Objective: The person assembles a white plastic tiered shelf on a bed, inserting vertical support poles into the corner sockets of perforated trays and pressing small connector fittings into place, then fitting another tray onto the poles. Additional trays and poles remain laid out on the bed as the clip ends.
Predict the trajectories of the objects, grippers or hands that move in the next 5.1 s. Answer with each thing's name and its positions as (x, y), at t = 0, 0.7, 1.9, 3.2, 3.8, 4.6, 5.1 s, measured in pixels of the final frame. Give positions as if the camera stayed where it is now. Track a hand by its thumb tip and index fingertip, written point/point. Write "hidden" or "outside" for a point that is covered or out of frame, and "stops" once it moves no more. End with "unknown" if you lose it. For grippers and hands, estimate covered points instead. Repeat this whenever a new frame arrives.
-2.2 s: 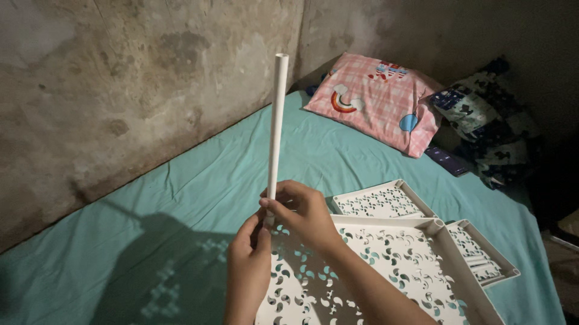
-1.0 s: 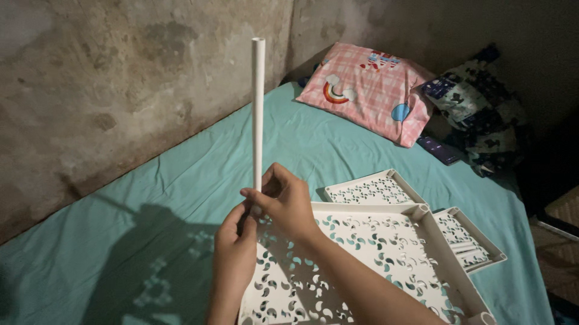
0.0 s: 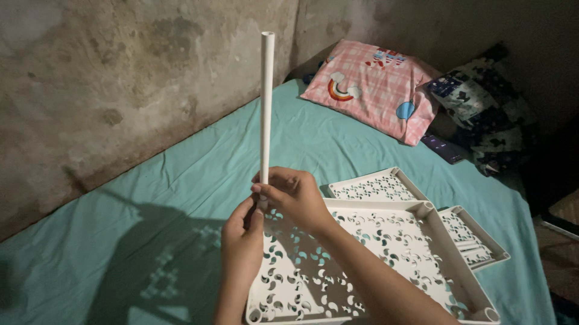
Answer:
right hand: (257, 187)/(254, 185) (253, 188)/(263, 177) (259, 183)/(268, 186) (254, 185)/(273, 186) (259, 184)/(265, 184) (256, 181)/(270, 177) (257, 182)/(270, 183)

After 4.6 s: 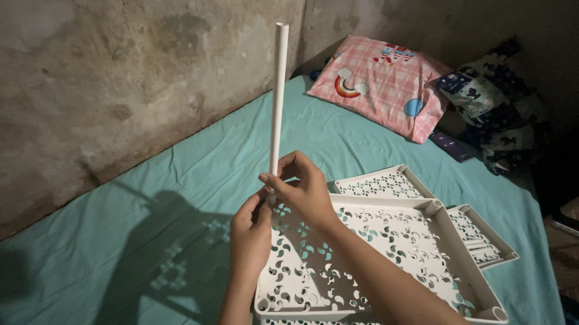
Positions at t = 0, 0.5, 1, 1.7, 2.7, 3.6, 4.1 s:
white plastic pole: (277, 108) (274, 111) (272, 112) (276, 110) (282, 115) (266, 129) (275, 139)
white perforated tiered shelf: (369, 255) (366, 255) (365, 254) (367, 254) (368, 248) (351, 231) (363, 228)
left hand: (268, 201)/(271, 188) (265, 204)/(269, 188) (264, 204)/(267, 187) (267, 201)/(268, 189) (272, 200)/(279, 183) (261, 224)/(249, 204) (273, 228)/(262, 213)
right hand: (265, 176)/(278, 172) (266, 177)/(278, 178) (266, 175)/(270, 175) (266, 178)/(275, 169) (303, 216)/(304, 185) (289, 221)/(278, 193) (291, 253)/(276, 222)

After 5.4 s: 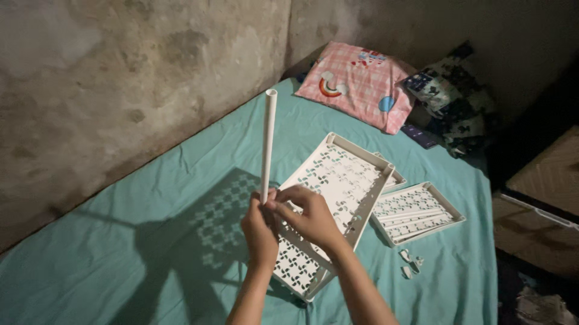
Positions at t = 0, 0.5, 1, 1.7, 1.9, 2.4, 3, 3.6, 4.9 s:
white plastic pole: (268, 147) (280, 148) (290, 160) (300, 157) (302, 151) (313, 153) (324, 161) stops
white perforated tiered shelf: (331, 191) (335, 193) (335, 197) (338, 195) (339, 195) (324, 183) (316, 175) stops
left hand: (270, 199)/(272, 193) (275, 201)/(276, 196) (275, 210)/(275, 200) (288, 225)/(279, 206) (289, 226)/(279, 207) (307, 241)/(280, 220) (297, 239)/(285, 219) (300, 233)/(286, 216) (301, 238)/(287, 221)
right hand: (272, 207)/(275, 200) (270, 209)/(269, 200) (270, 211)/(269, 207) (277, 213)/(277, 210) (277, 210)/(275, 208) (290, 227)/(284, 222) (320, 212)/(311, 209) (299, 223)/(305, 213) (302, 221)/(292, 219)

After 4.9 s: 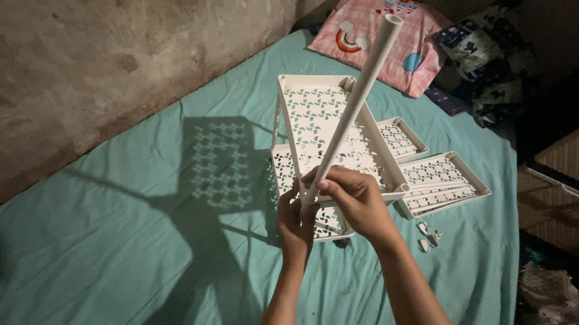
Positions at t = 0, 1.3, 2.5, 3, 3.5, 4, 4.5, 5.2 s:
white plastic pole: (351, 110) (342, 108) (337, 122) (332, 120) (328, 116) (340, 120) (340, 109) (311, 112)
left hand: (314, 203)/(298, 185) (309, 203)/(294, 184) (307, 203)/(293, 184) (307, 205)/(292, 187) (305, 206)/(291, 186) (307, 203)/(294, 184) (309, 205)/(294, 186) (299, 207)/(287, 186)
right hand: (320, 184)/(308, 181) (312, 186)/(315, 184) (304, 201)/(309, 185) (305, 199)/(313, 194) (306, 199)/(309, 194) (307, 198)/(304, 185) (310, 194)/(315, 189) (303, 200)/(299, 193)

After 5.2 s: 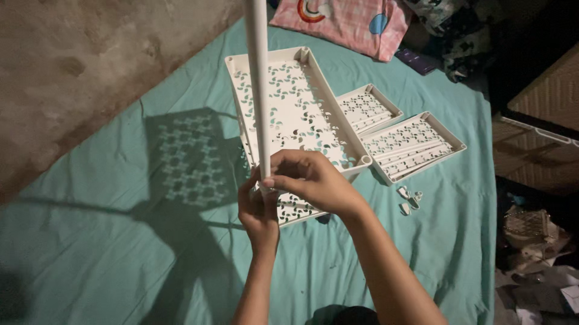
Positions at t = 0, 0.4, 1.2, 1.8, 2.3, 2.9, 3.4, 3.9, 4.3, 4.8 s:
white plastic pole: (261, 90) (273, 93) (297, 92) (290, 86) (318, 87) (303, 91) (287, 100) (287, 101) (282, 99) (273, 106)
left hand: (272, 190)/(258, 171) (274, 191)/(260, 175) (287, 189)/(268, 172) (288, 189)/(271, 173) (286, 191)/(267, 173) (279, 194)/(263, 178) (277, 192)/(262, 177) stops
right hand: (268, 183)/(263, 177) (266, 192)/(270, 176) (281, 180)/(275, 174) (278, 183)/(270, 170) (283, 182)/(276, 169) (276, 180)/(271, 165) (274, 182)/(265, 170) (266, 188)/(262, 171) (267, 187)/(266, 181) (269, 187)/(260, 178)

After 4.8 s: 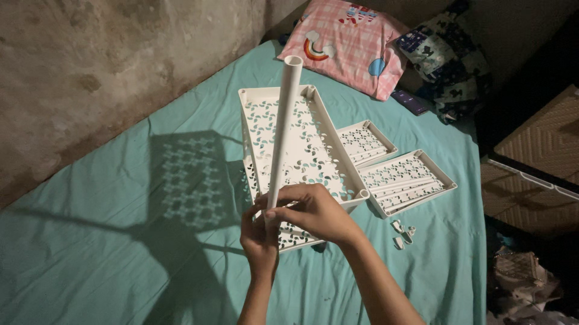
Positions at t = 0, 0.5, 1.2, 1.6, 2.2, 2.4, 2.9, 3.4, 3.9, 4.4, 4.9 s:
white plastic pole: (281, 138) (299, 130) (300, 132) (296, 134) (298, 132) (305, 129) (302, 133) (285, 133) (294, 131) (305, 127) (292, 125)
right hand: (271, 214)/(263, 204) (270, 217)/(272, 194) (279, 214)/(277, 205) (275, 219)/(274, 199) (271, 219)/(270, 196) (272, 216)/(273, 197) (272, 215)/(278, 207) (275, 216)/(271, 207) (260, 222)/(268, 189) (272, 216)/(278, 207) (275, 214)/(269, 208)

